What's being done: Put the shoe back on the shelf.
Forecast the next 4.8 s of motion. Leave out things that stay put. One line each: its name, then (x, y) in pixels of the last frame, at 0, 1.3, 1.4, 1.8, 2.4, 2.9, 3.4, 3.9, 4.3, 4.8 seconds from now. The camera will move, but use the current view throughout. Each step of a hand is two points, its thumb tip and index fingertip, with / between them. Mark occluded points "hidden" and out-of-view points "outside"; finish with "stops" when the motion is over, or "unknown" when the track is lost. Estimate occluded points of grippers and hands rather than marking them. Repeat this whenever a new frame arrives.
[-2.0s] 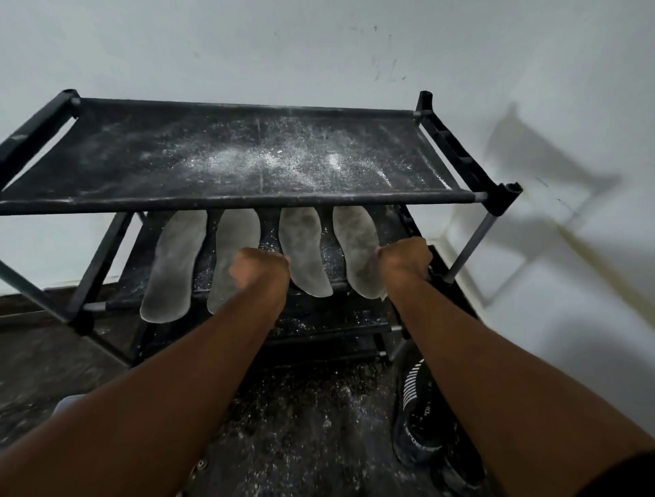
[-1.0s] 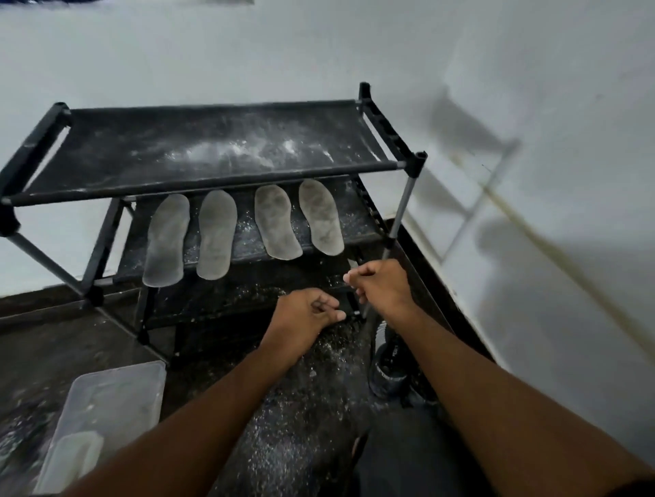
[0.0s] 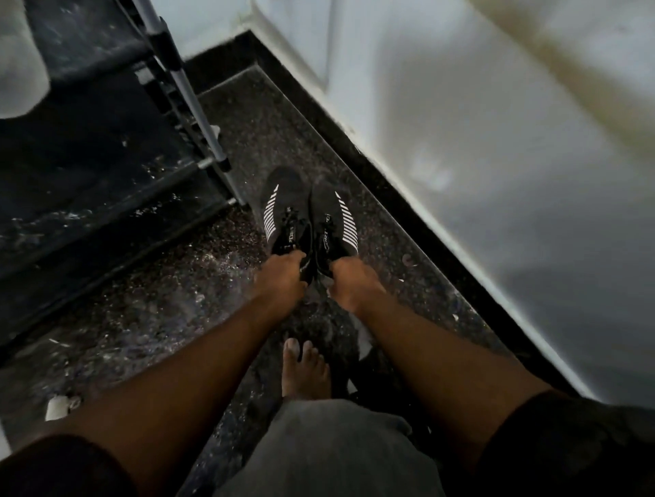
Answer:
black sneaker with white stripes: (287, 225) outside hidden hidden hidden hidden hidden hidden hidden hidden
black sneaker with white stripes: (335, 231) outside hidden hidden hidden outside hidden outside stops

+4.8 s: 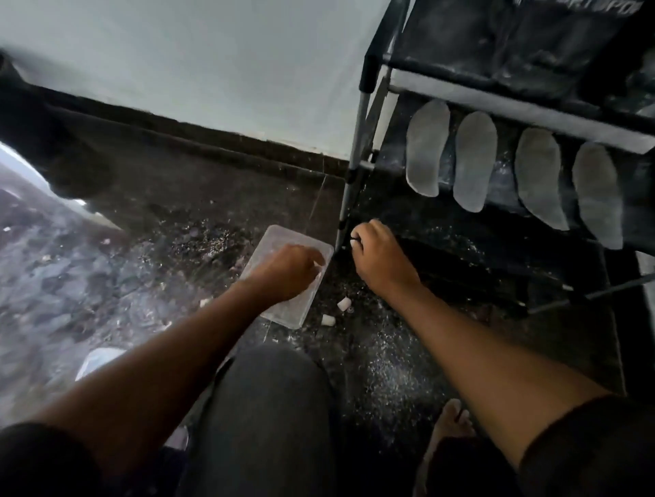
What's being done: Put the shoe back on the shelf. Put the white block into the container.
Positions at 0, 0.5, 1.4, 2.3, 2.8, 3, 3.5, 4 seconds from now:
small white block: (344, 304) (342, 301) (332, 295) hidden hidden hidden (284, 307) (284, 307)
small white block: (327, 320) (331, 319) hidden hidden hidden (268, 304) stops
left hand: (314, 264)/(321, 262) (325, 316)/(331, 306) (327, 300)/(326, 298) (274, 313)/(268, 308) (278, 313)/(282, 304) (307, 300)/(309, 303) (340, 312)/(342, 312) (334, 308)/(337, 309)
right hand: (356, 240)/(357, 241) (346, 304)/(343, 295) (337, 302)/(336, 298) (284, 312)/(281, 304) (286, 306)/(285, 298) (317, 297)/(311, 292) (354, 309)/(349, 307) (346, 302)/(345, 303)

